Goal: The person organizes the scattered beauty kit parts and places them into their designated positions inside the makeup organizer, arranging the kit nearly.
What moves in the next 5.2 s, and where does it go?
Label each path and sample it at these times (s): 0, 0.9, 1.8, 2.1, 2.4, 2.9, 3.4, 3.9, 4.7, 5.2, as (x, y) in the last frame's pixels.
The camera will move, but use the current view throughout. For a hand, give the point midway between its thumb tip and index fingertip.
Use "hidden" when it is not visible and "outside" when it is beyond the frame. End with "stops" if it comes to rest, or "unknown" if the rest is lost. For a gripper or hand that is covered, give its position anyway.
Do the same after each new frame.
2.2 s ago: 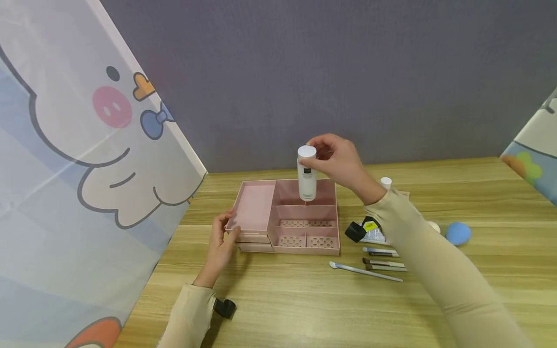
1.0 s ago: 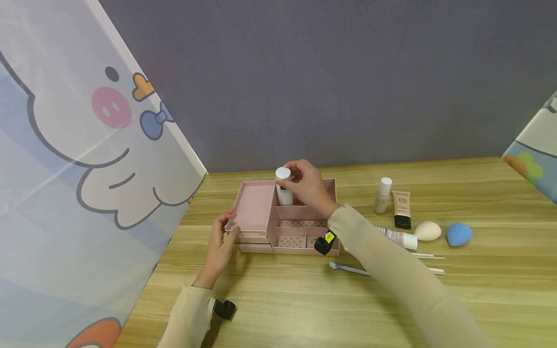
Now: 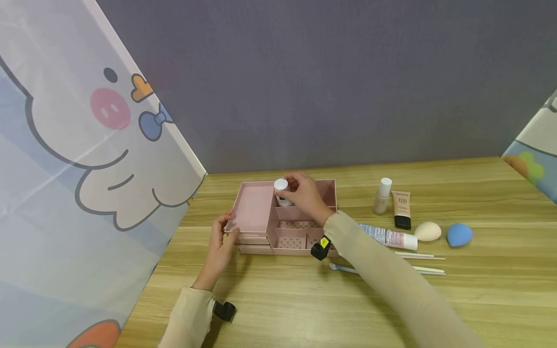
right hand: (278, 187) (276, 188) (307, 178) (325, 175) (337, 175) (356, 171) (378, 168) (393, 171) (390, 184) (389, 184)

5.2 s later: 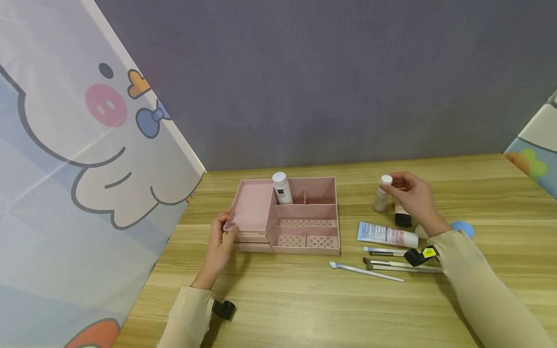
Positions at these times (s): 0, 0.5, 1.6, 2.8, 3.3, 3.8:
small beige bottle with white cap: (383, 194) (382, 195) (382, 193) (366, 174) (353, 170) (339, 167)
right hand: (391, 182) (390, 183) (389, 181) (374, 158) (360, 154) (343, 152)

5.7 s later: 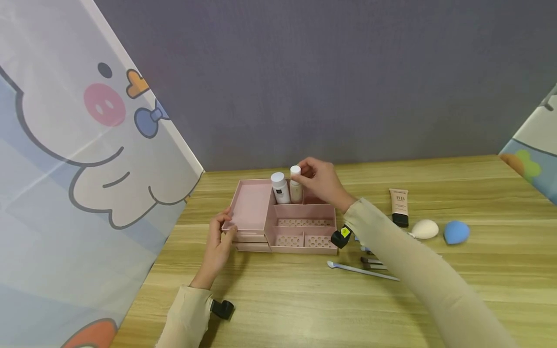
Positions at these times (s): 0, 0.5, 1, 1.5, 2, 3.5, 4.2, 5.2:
right hand: (293, 175) (292, 182) (292, 189) (291, 191) (292, 191) (336, 168) (373, 172) (404, 192)

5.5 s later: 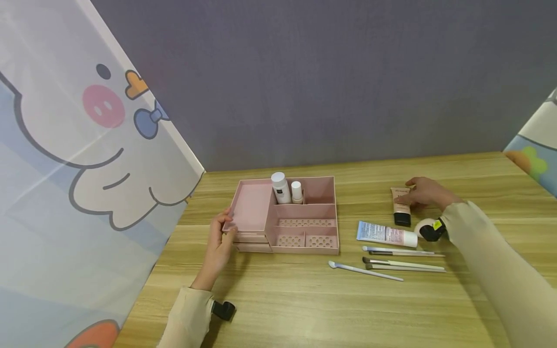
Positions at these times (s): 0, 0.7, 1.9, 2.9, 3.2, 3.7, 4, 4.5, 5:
beige BB cream tube with black cap: (401, 206) (399, 206) (388, 197) (375, 190) (369, 189) (358, 186) (355, 184) (347, 180) (337, 177)
right hand: (408, 193) (406, 194) (393, 182) (381, 176) (375, 176) (365, 173) (362, 171) (355, 166) (345, 163)

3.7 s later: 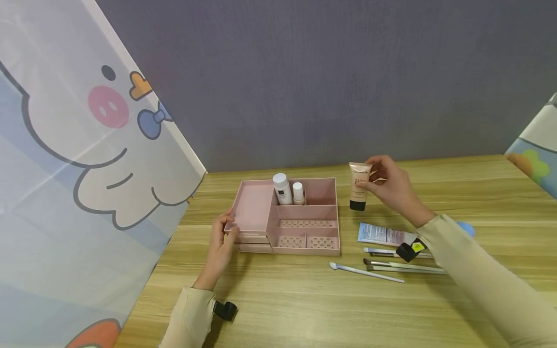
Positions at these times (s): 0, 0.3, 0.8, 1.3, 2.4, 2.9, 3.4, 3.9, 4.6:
beige BB cream tube with black cap: (359, 187) (356, 184) (348, 179) (338, 177) (323, 184) (320, 188) (315, 192) (312, 196) (312, 198)
right hand: (367, 175) (363, 173) (356, 167) (346, 164) (329, 175) (324, 182) (319, 187) (314, 193) (314, 195)

